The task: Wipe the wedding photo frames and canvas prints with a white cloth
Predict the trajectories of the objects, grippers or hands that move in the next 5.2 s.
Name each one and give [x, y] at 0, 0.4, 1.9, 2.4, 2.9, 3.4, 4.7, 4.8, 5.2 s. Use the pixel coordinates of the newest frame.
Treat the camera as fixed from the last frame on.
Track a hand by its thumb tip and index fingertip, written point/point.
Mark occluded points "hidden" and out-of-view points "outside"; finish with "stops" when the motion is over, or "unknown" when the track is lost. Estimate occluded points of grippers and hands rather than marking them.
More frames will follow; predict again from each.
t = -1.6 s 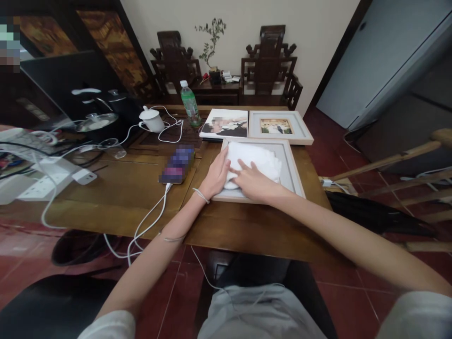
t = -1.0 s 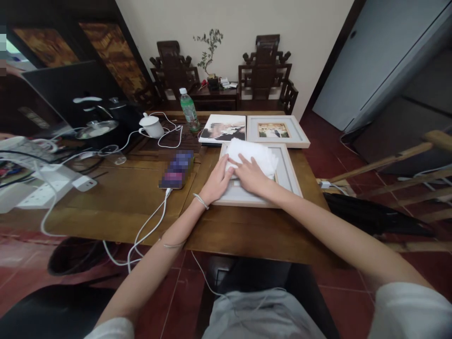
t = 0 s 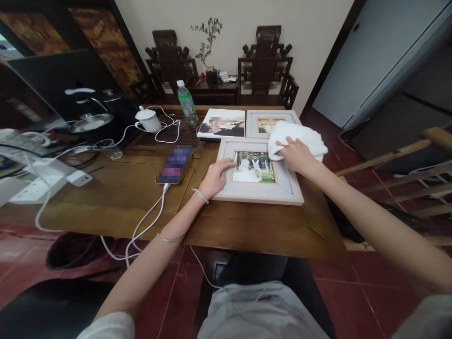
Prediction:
white folded cloth: [296, 143] [310, 180] [258, 178] [280, 141] [280, 175] [276, 145] [269, 145] [268, 153] [267, 184]
left hand: [221, 173]/[238, 165] [222, 173]/[238, 163] [230, 163]/[232, 155] [230, 169]/[234, 160] stops
right hand: [288, 155]/[276, 154] [311, 199]/[287, 199] [252, 195]/[239, 196] [287, 152]/[269, 150] [281, 191]/[263, 191] [274, 162]/[257, 154] [266, 161]/[250, 157] [266, 168]/[248, 166] [272, 198]/[251, 204]

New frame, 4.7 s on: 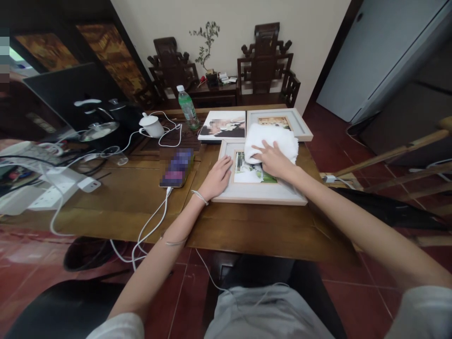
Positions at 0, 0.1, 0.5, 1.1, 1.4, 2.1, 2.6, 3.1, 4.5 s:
white folded cloth: [270, 145] [270, 153] [269, 185] [269, 145] [266, 174] [250, 150] [256, 183] [251, 160] [296, 184]
left hand: [230, 171]/[235, 162] [230, 171]/[236, 161] [230, 171]/[236, 162] [230, 172]/[236, 162] [231, 171]/[235, 162] [231, 164]/[231, 152] [226, 163]/[230, 150] [232, 164]/[230, 153] [228, 173]/[235, 163]
right hand: [268, 161]/[252, 158] [268, 169]/[250, 167] [275, 199]/[254, 206] [266, 162]/[249, 158] [265, 188]/[245, 192] [242, 163]/[232, 161] [254, 201]/[237, 208] [241, 176]/[231, 173] [296, 192]/[273, 192]

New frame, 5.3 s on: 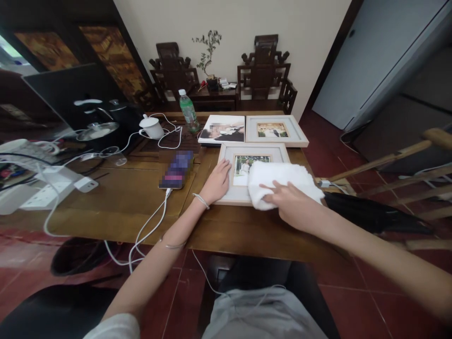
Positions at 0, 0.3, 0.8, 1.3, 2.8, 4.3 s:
white folded cloth: [282, 186] [277, 182] [275, 159] [267, 179] [266, 153] [305, 158]
right hand: [285, 203]/[262, 202] [281, 201]/[256, 196] [274, 175]/[256, 173] [272, 195]/[248, 193] [262, 168]/[246, 165] [292, 167]/[283, 167]

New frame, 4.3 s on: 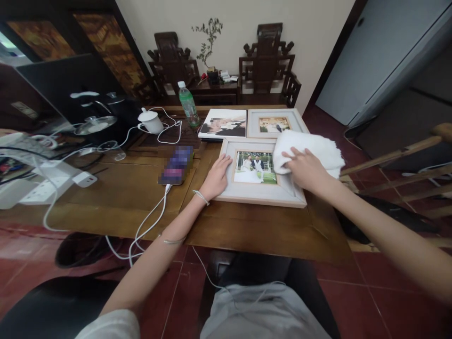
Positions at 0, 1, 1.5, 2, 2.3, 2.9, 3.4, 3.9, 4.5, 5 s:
white folded cloth: [308, 154] [309, 176] [280, 152] [284, 180] [274, 180] [277, 168] [271, 167] [273, 167] [252, 154] [285, 177]
left hand: [221, 174]/[233, 161] [222, 174]/[234, 162] [221, 174]/[234, 163] [222, 175]/[234, 163] [222, 175]/[234, 163] [222, 174]/[234, 162] [222, 174]/[234, 162] [222, 174]/[233, 162] [230, 161]/[231, 153] [232, 167]/[234, 161]
right hand: [295, 163]/[285, 163] [307, 193]/[285, 193] [277, 167]/[258, 163] [283, 195]/[262, 197] [275, 194]/[251, 194] [274, 185]/[254, 183] [268, 184]/[247, 179] [270, 182]/[249, 182] [244, 169]/[231, 168] [282, 192]/[263, 198]

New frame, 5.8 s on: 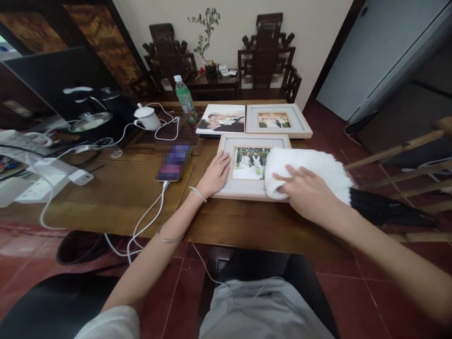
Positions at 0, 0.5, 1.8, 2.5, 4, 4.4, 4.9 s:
white folded cloth: [307, 176] [302, 142] [275, 155] [275, 139] hidden [251, 148] [291, 134]
left hand: [229, 167]/[234, 159] [228, 166]/[234, 158] [228, 166]/[233, 158] [228, 166]/[233, 158] [229, 161]/[233, 156] [229, 158]/[229, 147] [230, 168]/[233, 157]
right hand: [293, 191]/[278, 193] [294, 155]/[279, 155] [272, 170]/[255, 168] [272, 158]/[253, 151] unknown

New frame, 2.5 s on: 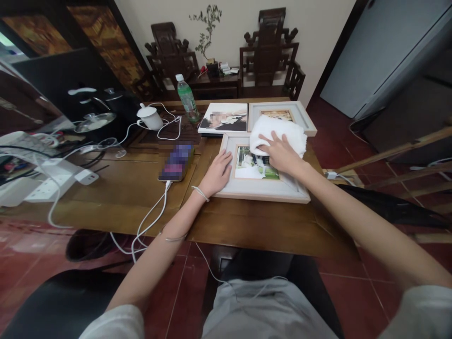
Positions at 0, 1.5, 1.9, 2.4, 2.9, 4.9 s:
white folded cloth: [278, 137] hidden [253, 147] [295, 132] [313, 183] [252, 172]
left hand: [230, 166]/[235, 157] [231, 160]/[235, 155] [232, 158]/[232, 146] [232, 167]/[235, 157] [232, 167]/[234, 157] [227, 155]/[231, 146]

